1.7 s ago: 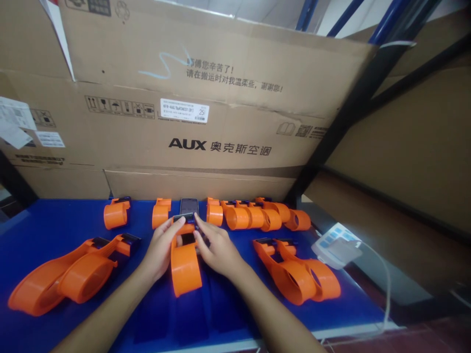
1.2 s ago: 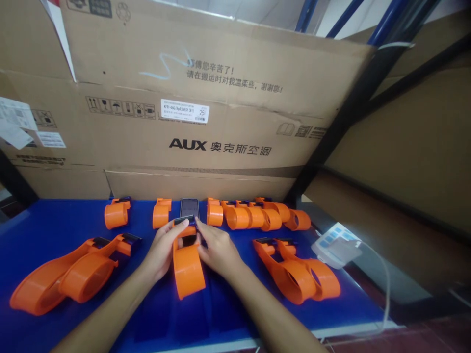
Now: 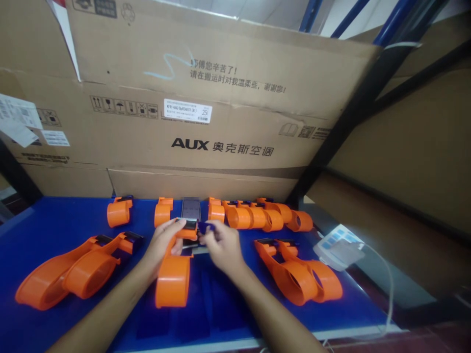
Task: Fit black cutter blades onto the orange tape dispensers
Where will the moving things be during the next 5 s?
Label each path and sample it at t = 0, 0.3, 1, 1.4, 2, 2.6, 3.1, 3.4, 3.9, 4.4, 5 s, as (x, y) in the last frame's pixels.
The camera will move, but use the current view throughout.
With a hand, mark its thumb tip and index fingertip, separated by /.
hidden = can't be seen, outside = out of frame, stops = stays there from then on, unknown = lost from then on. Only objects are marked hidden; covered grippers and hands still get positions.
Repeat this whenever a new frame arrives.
orange tape dispenser: (174, 271) (174, 264) (181, 273) (170, 257) (174, 262) (184, 274) (169, 261) (172, 260) (177, 258) (188, 226) (180, 215)
black blade cover: (189, 225) (185, 220) (192, 226) (204, 217) (199, 236) hidden hidden hidden hidden hidden hidden
thin metal blade: hidden hidden hidden (178, 212) (182, 215) (192, 223) (211, 213) (203, 235) (200, 249) stops
left hand: (188, 219)/(189, 228) (182, 215)/(183, 228) (190, 222)/(190, 228) (175, 210)/(174, 222) (180, 213)/(179, 223) (191, 222)/(194, 225) (174, 211)/(177, 223) unknown
right hand: (205, 228)/(200, 226) (212, 225)/(212, 232) (202, 231)/(196, 218) (210, 223)/(206, 216) (211, 234)/(204, 226) (197, 226)/(196, 225) (217, 215)/(217, 218) (212, 232)/(208, 233) (207, 231)/(203, 230) (187, 252)/(190, 212) (206, 233)/(201, 207)

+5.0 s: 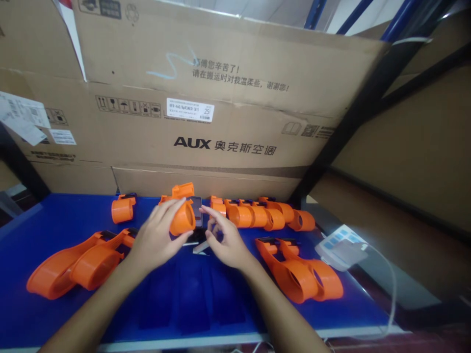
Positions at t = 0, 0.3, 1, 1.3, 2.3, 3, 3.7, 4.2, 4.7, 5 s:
orange tape dispenser: (182, 212) (141, 195) (144, 211) stops
orange tape dispenser: (123, 209) hidden hidden hidden (208, 238) (194, 251) (183, 254) (163, 241) (176, 247) (185, 251)
black blade cover: hidden hidden hidden hidden (211, 202) (195, 210) (194, 210) stops
left hand: (186, 228)/(184, 196) (147, 211)/(149, 183) unknown
right hand: (207, 230)/(203, 205) (212, 222)/(206, 210) (223, 215)/(214, 215) (221, 216)/(213, 216) (209, 216)/(206, 204) (204, 227)/(204, 235) (203, 228)/(204, 232) (203, 253)/(201, 252) (203, 259)/(197, 256) (201, 230)/(200, 218)

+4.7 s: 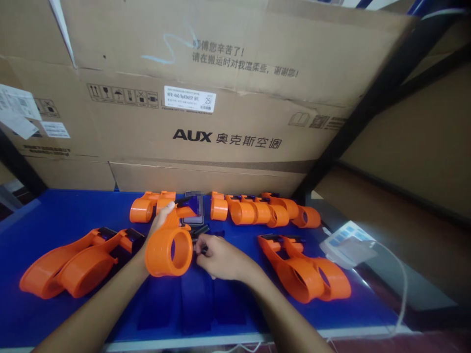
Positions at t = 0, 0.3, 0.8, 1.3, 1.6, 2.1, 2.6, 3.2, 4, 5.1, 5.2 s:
orange tape dispenser: (176, 246) (185, 250) (193, 267) (189, 269) (188, 258) (192, 267) (189, 266) (179, 267) (182, 266) (172, 247) (174, 251)
black blade cover: (192, 205) (191, 205) (195, 218) (192, 219) (189, 212) (191, 219) (192, 218) (190, 216) (191, 218) (199, 232) (201, 241)
right hand: (204, 257)/(198, 254) (202, 228)/(201, 215) (205, 229)/(202, 213) (202, 230)/(200, 215) (203, 230)/(198, 208) (206, 234)/(200, 212) (201, 232)/(199, 214) (217, 213)/(213, 221) (216, 228)/(217, 226) (210, 231)/(206, 226) (211, 234)/(205, 229)

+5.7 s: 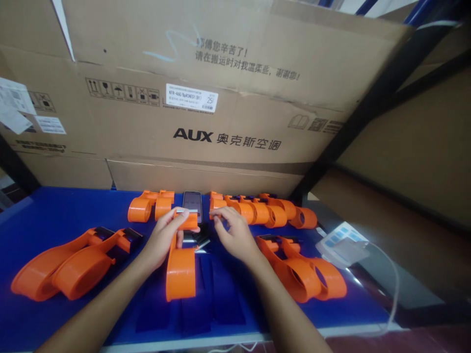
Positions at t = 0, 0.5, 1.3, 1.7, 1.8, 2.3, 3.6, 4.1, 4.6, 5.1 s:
orange tape dispenser: (181, 263) (187, 271) (193, 266) (151, 238) (147, 236) (153, 236) (164, 210) (106, 198) (116, 209) (117, 209)
thin metal blade: (188, 211) (195, 216) (200, 213) (220, 206) (206, 220) (184, 241) (186, 247) stops
left hand: (188, 209)/(191, 215) (194, 216)/(199, 216) (201, 223)/(202, 216) (162, 196)/(175, 202) (157, 192)/(171, 202) (160, 193)/(172, 200) (164, 238)/(166, 198) (102, 210)/(110, 190) (113, 214)/(126, 193) (73, 296)/(118, 264)
right hand: (217, 218)/(211, 216) (205, 224)/(199, 212) (209, 215)/(211, 219) (228, 205)/(227, 209) (215, 216)/(214, 219) (191, 241)/(189, 241) (220, 221)/(202, 216) (237, 211)/(211, 211) (239, 211)/(212, 215) (235, 216)/(206, 223)

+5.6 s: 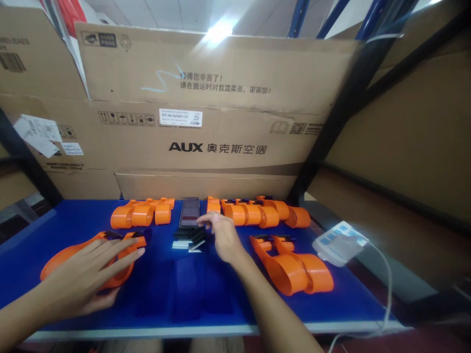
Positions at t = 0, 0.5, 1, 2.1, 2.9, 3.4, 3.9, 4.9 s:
large orange tape dispenser: (118, 263) (187, 234) (186, 241) (187, 249) (164, 235) (150, 227) (158, 238) (178, 261)
black blade cover: hidden (196, 206) (197, 206) (190, 212) hidden hidden hidden (186, 219)
translucent blue plastic sheet: hidden hidden hidden hidden (196, 257) (189, 287) (189, 287) hidden
left hand: (114, 277)/(142, 253) (181, 261)/(209, 264) (190, 209)/(192, 201) (188, 216)/(190, 210) unknown
right hand: (212, 214)/(196, 222) (194, 220)/(193, 215) (194, 218)/(194, 214) (200, 225)/(201, 235) (197, 235)/(193, 236) (167, 256)/(166, 250) (192, 226)/(190, 221) (196, 228)/(191, 215)

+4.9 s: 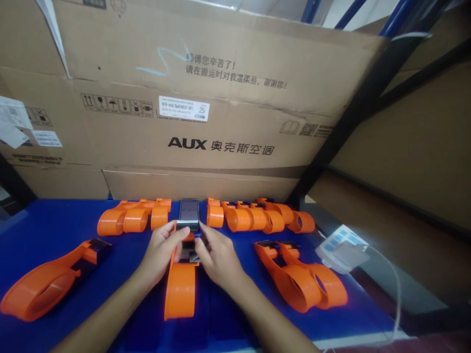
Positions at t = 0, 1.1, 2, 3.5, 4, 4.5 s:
large orange tape dispenser: (181, 280) (181, 276) (167, 276) (175, 280) hidden hidden
black blade cover: (188, 227) (183, 225) (179, 223) (187, 228) (198, 231) (183, 240)
left hand: (189, 226)/(191, 226) (189, 225)/(184, 231) (177, 219)/(176, 226) (186, 222)/(187, 228) unknown
right hand: (198, 237)/(193, 221) (200, 240)/(194, 220) (210, 227)/(207, 232) (197, 238)/(192, 219) (201, 235)/(198, 227) (193, 241)/(190, 238)

